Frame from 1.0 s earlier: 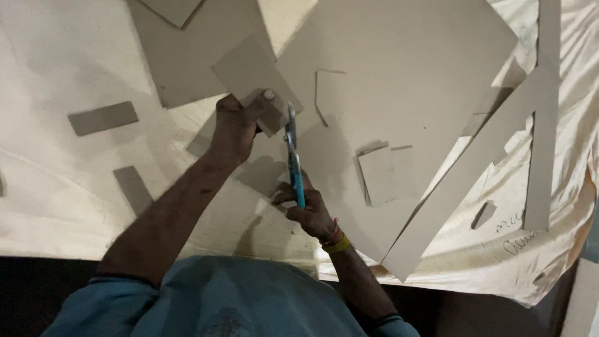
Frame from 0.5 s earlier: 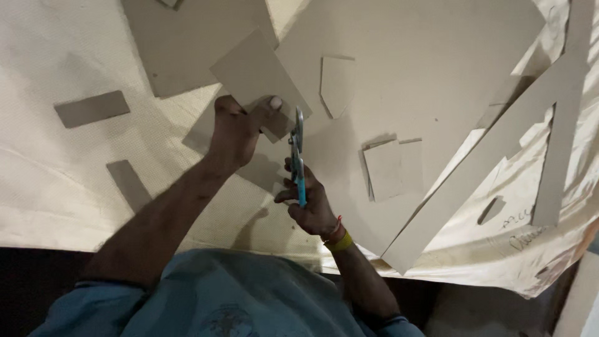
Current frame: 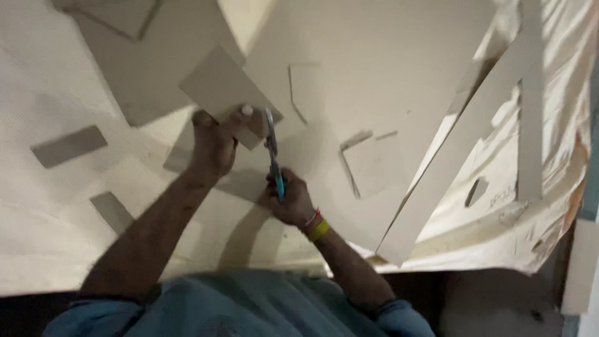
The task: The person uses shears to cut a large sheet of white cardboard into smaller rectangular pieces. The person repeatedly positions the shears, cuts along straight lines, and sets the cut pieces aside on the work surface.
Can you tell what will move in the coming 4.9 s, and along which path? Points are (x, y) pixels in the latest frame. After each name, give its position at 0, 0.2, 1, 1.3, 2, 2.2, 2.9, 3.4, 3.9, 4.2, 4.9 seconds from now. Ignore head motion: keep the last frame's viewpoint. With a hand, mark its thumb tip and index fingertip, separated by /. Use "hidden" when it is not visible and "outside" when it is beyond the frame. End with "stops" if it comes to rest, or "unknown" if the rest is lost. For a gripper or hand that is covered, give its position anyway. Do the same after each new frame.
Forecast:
blue-handled metal shears: (273, 154) (277, 158) (277, 160) (285, 174) (290, 127) (294, 143) (275, 161) (281, 169) (276, 159) (283, 161) (270, 165)
small cardboard rectangle: (229, 94) (236, 100) (240, 129) (215, 133) (258, 152) (204, 109) (228, 89) (235, 100) (235, 97) (246, 109) (218, 113)
left hand: (246, 111)/(248, 111) (253, 113)/(251, 111) (266, 151)/(269, 139) (223, 133)/(229, 135) (262, 160)/(261, 166) (207, 106)/(220, 115) (245, 98)/(244, 109) (252, 113)/(254, 118) (257, 117)/(253, 126) (260, 128)/(261, 124) (245, 131)/(246, 125)
right hand: (271, 195)/(271, 178) (274, 201)/(267, 185) (274, 207)/(267, 190) (278, 220)/(270, 195) (276, 181)/(272, 173) (290, 199)/(280, 170) (276, 218)/(264, 211) (283, 213)/(271, 188) (273, 200)/(268, 185) (280, 199)/(272, 168) (277, 212)/(270, 195)

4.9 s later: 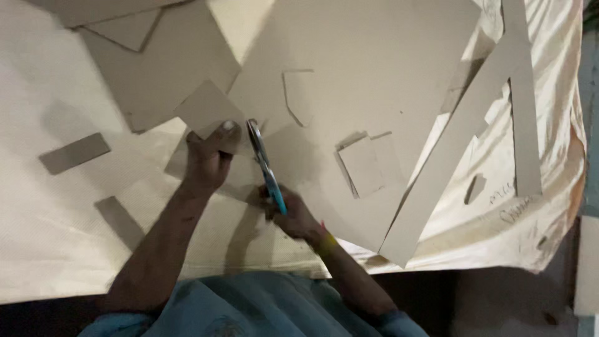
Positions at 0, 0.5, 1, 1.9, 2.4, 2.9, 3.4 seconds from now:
blue-handled metal shears: (265, 167) (311, 235) (368, 251) (342, 191) (301, 152) (277, 167) (282, 170)
small cardboard rectangle: (212, 114) (258, 112) (289, 92) stops
small cardboard rectangle: (361, 167) (361, 167) (372, 174) (320, 213) (268, 208) (200, 108) (227, 111)
left hand: (239, 133)/(240, 126) (267, 113)/(253, 110) (328, 175)/(358, 162) (296, 219)/(292, 214) (271, 201)/(276, 200) (222, 112)/(221, 106) (255, 120)/(255, 122)
right hand: (272, 213)/(265, 197) (304, 295)/(292, 264) (352, 299)/(344, 288) (328, 222)/(317, 215) (291, 203)/(287, 193) (283, 217)/(274, 178) (285, 224)/(268, 212)

